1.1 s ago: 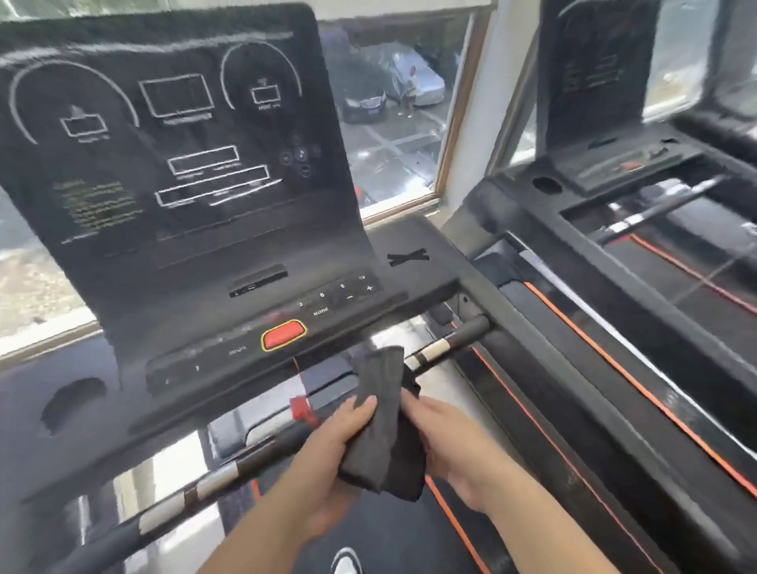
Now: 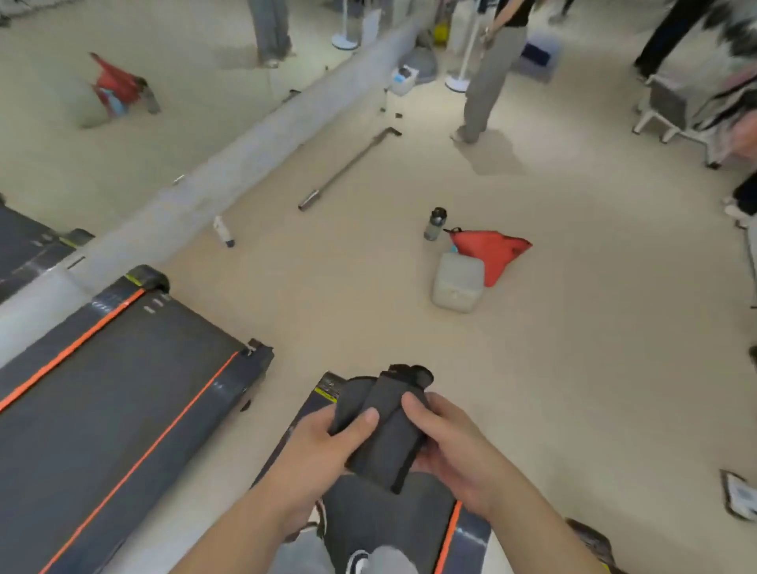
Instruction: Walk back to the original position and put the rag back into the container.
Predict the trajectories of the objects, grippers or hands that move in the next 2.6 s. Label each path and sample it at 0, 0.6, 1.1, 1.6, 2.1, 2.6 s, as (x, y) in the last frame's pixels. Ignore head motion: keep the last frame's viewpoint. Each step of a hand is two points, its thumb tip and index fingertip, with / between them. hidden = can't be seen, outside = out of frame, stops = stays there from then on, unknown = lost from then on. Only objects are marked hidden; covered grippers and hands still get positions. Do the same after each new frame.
dark gray and green rag: (383, 426) (538, 296) (519, 249) (522, 217) (492, 219) (475, 247)
left hand: (373, 410)/(381, 409) (533, 279)/(533, 279) (507, 222)/(513, 222) (527, 217)/(532, 219) (491, 217)/(498, 219) (475, 245)/(477, 248)
right hand: (398, 397)/(392, 406) (565, 285)/(549, 297) (536, 259)/(539, 259) (536, 217)/(524, 216) (524, 216)/(518, 214) (476, 255)/(476, 255)

